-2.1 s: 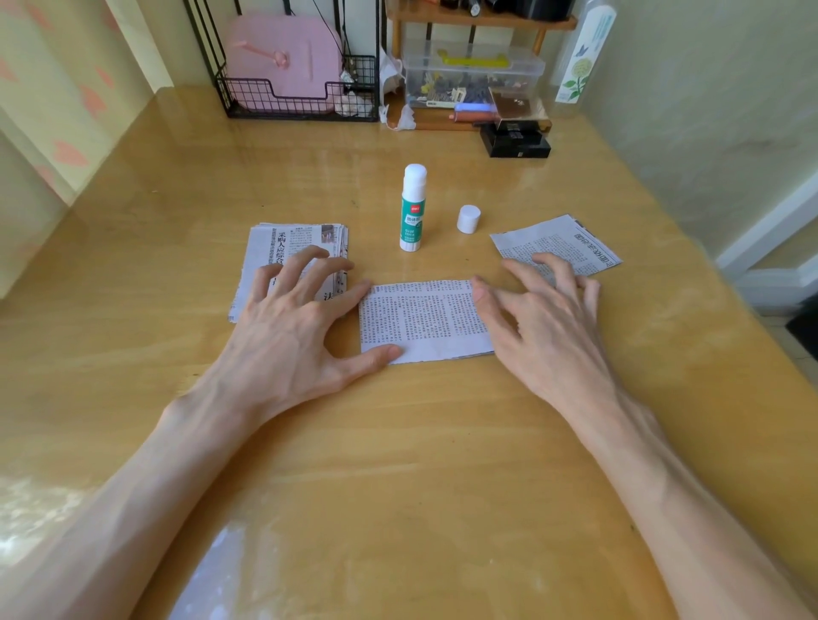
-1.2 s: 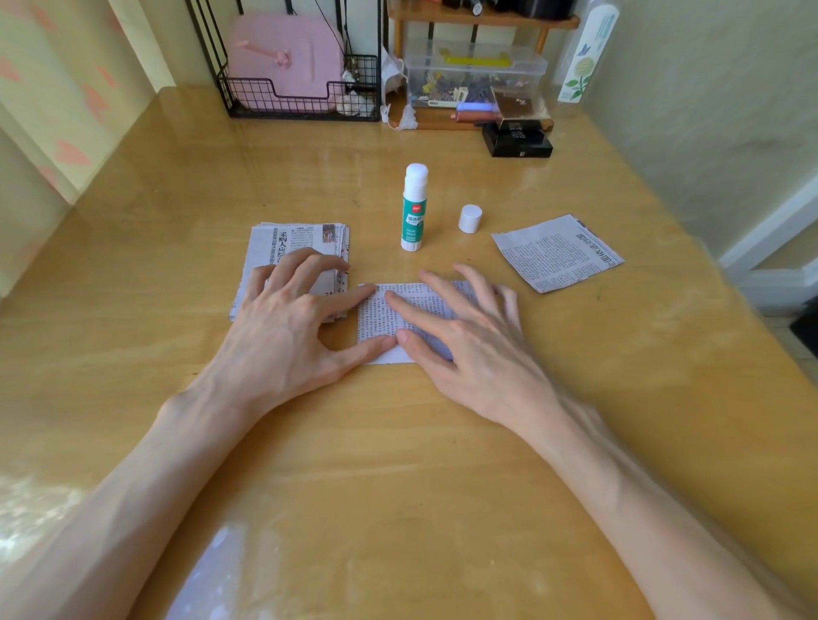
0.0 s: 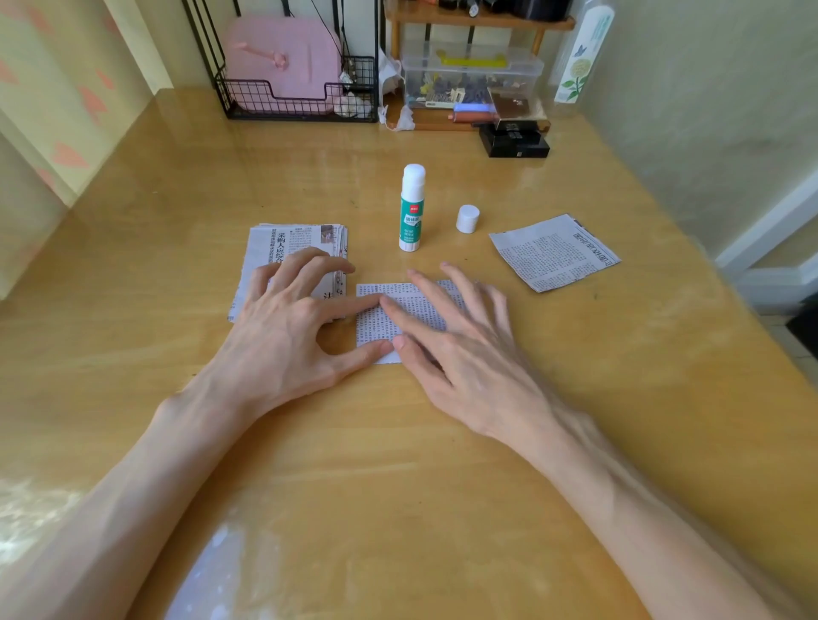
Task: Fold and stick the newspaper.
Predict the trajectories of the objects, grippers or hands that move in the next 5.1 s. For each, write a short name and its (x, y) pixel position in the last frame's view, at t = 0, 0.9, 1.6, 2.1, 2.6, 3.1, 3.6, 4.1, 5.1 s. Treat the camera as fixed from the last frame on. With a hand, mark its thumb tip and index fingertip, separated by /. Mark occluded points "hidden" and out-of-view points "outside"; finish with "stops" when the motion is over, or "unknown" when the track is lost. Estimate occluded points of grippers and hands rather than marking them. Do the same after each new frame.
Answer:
right hand: (408, 333)/(391, 299) (444, 327)/(438, 296) (483, 326)/(466, 308) (412, 355)/(397, 318) (488, 330)/(475, 320) (438, 352)/(430, 307) (459, 348)/(440, 327) (449, 329)/(469, 288) (483, 330)/(518, 266)

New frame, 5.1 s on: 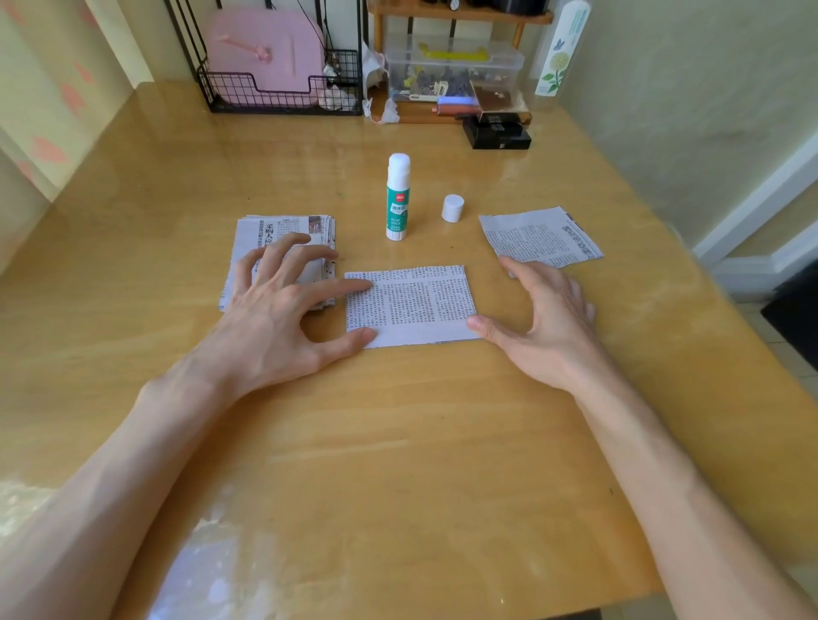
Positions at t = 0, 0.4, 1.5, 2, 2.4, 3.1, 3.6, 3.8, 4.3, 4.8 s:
folded newspaper piece with blank margin: (410, 306) (411, 306) (401, 304) (388, 307) (379, 306) (381, 292) (384, 283) (382, 283) (382, 294) (387, 290)
left hand: (369, 331)/(370, 284) (368, 308)/(381, 285) (353, 267)/(351, 278) (347, 254)/(343, 284) (344, 253)/(350, 264) (347, 253)/(359, 262) (356, 258)/(372, 281) (351, 252)/(367, 279) (335, 235)/(350, 293) (347, 249)/(359, 282)
right hand: (469, 314)/(502, 252) (443, 290)/(448, 250) (435, 275)/(438, 271) (432, 270)/(433, 268) (430, 266)/(429, 264) (432, 255)/(422, 265) (427, 262)/(413, 269) (421, 279)/(411, 275) (424, 266)/(409, 264) (436, 250)/(423, 257)

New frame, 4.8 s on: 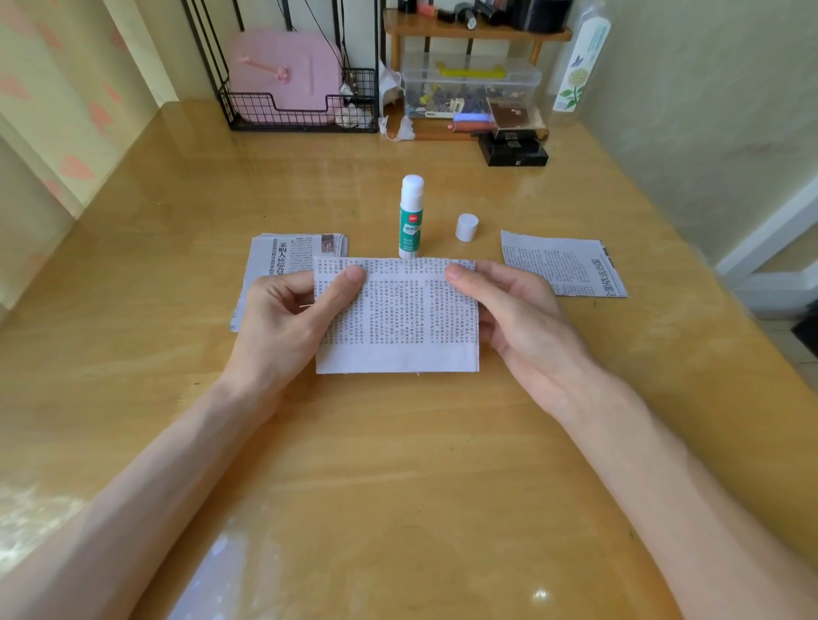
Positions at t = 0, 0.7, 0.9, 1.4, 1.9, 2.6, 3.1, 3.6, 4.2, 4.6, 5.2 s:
folded newspaper piece with blank margin: (397, 314) (395, 318) (388, 314) (403, 286) (397, 277) (387, 276) (390, 304) (396, 328) (398, 337) (402, 342) (407, 368)
left hand: (358, 274)/(369, 307) (355, 263)/(347, 305) (350, 254)/(333, 305) (372, 283)/(378, 311) (366, 284)/(372, 304) (367, 287)/(371, 294) (365, 284)/(379, 293) (360, 279)/(371, 303) (364, 285)/(376, 298) (371, 288)/(381, 307) (386, 307)/(391, 310)
right hand: (449, 275)/(435, 281) (451, 275)/(446, 283) (449, 279)/(431, 284) (450, 287)/(447, 286) (438, 303)/(435, 296) (430, 320)/(429, 316) (438, 304)/(438, 311) (443, 289)/(443, 303) (447, 284)/(446, 290) (436, 298)/(437, 298) (418, 327)/(423, 323)

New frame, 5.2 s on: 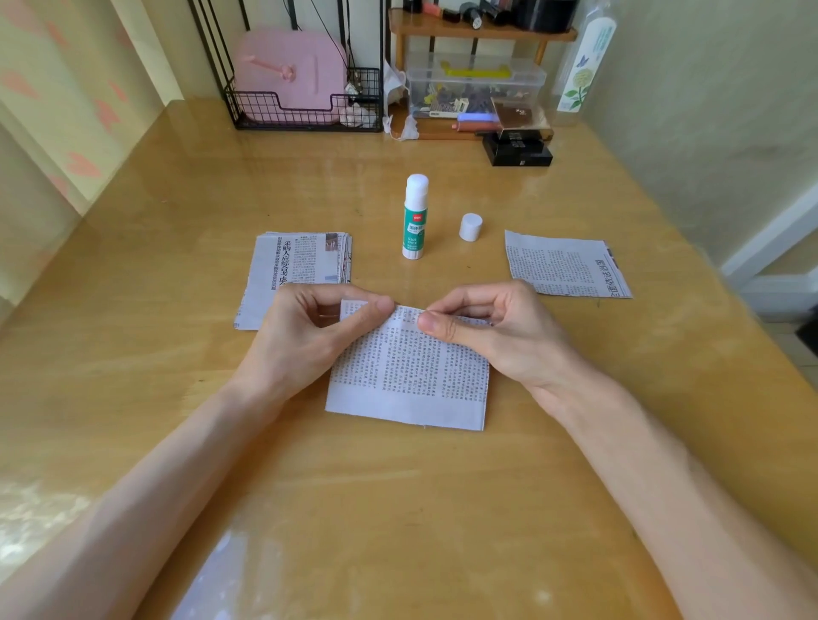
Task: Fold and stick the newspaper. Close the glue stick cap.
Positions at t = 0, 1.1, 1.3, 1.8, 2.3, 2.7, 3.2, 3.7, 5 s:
folded newspaper piece with blank margin: (410, 367) (405, 294) (395, 284) (416, 275) (534, 250) (537, 260) (567, 266) stops
green and white glue stick: (414, 217) (414, 217) (414, 217) (414, 217) (414, 217) (414, 217) (414, 217) (414, 217) (373, 260)
left hand: (390, 306)/(396, 309) (380, 297)/(378, 319) (369, 288)/(368, 306) (389, 283)/(384, 308) (482, 267)/(482, 273) (486, 268)/(488, 268) (427, 254)/(429, 251) (358, 258)/(364, 250) (361, 251)/(367, 247)
right hand: (422, 326)/(427, 322) (446, 299)/(445, 300) (445, 308)/(446, 315) (481, 282)/(483, 287) (613, 245)/(611, 244) (616, 247)/(615, 251) (493, 251)/(509, 229) (396, 241)/(415, 222) (380, 301)/(381, 289)

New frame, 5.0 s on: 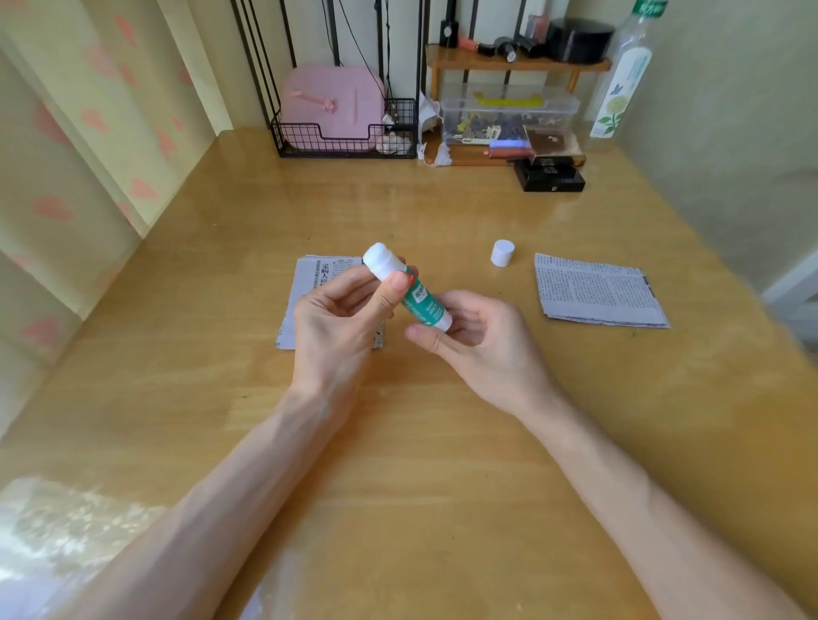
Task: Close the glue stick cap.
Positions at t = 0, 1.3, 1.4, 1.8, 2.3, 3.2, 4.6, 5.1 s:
left hand: (400, 281)/(404, 275) (399, 284)/(405, 272) (402, 286)/(408, 274) (397, 282)/(394, 279) (398, 279)/(399, 277) (381, 263)/(393, 272) (421, 295)/(421, 266) (433, 303)/(426, 281)
right hand: (415, 327)/(416, 315) (446, 320)/(425, 312) (443, 326)/(429, 310) (425, 330)/(425, 288) (436, 315)/(425, 318) (425, 325)/(436, 306) (491, 269)/(505, 232) (482, 257)/(489, 239)

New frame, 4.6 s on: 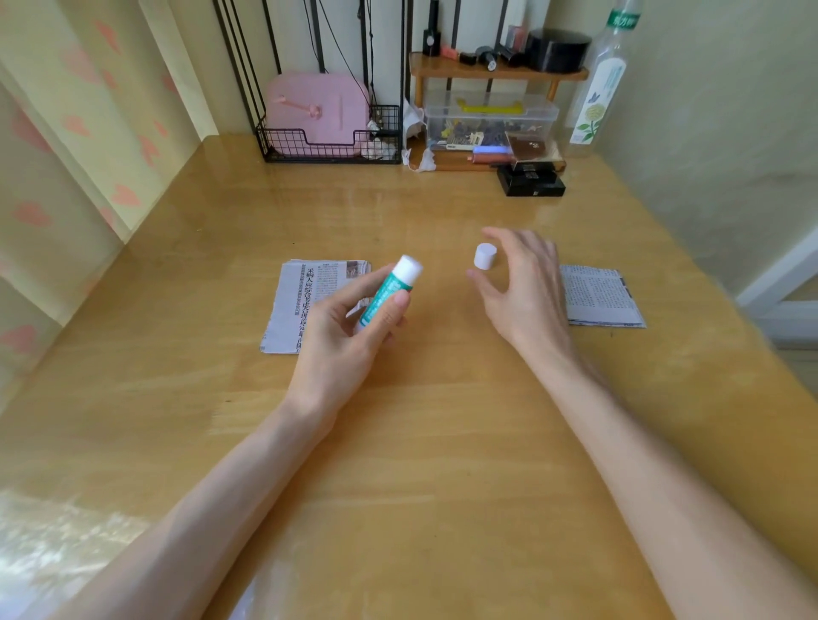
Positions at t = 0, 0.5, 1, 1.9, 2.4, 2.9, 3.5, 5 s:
green and white glue stick: (386, 295) (397, 301) (399, 312) (403, 313) (406, 324) (400, 324) (397, 308) (423, 252)
white glue stick cap: (484, 256) (470, 256) (455, 286) (456, 296) (443, 317) (437, 318) (436, 292) (425, 226)
left hand: (403, 297)/(404, 269) (415, 305)/(409, 283) (422, 315)/(420, 295) (419, 326)/(417, 302) (423, 337)/(425, 317) (421, 338)/(417, 319) (425, 320)/(409, 294) (383, 302)/(378, 285)
right hand: (474, 271)/(487, 235) (465, 259)/(472, 242) (458, 298)/(459, 270) (459, 314)/(458, 280) (453, 330)/(449, 299) (448, 325)/(448, 305) (425, 313)/(433, 278) (416, 260)/(425, 239)

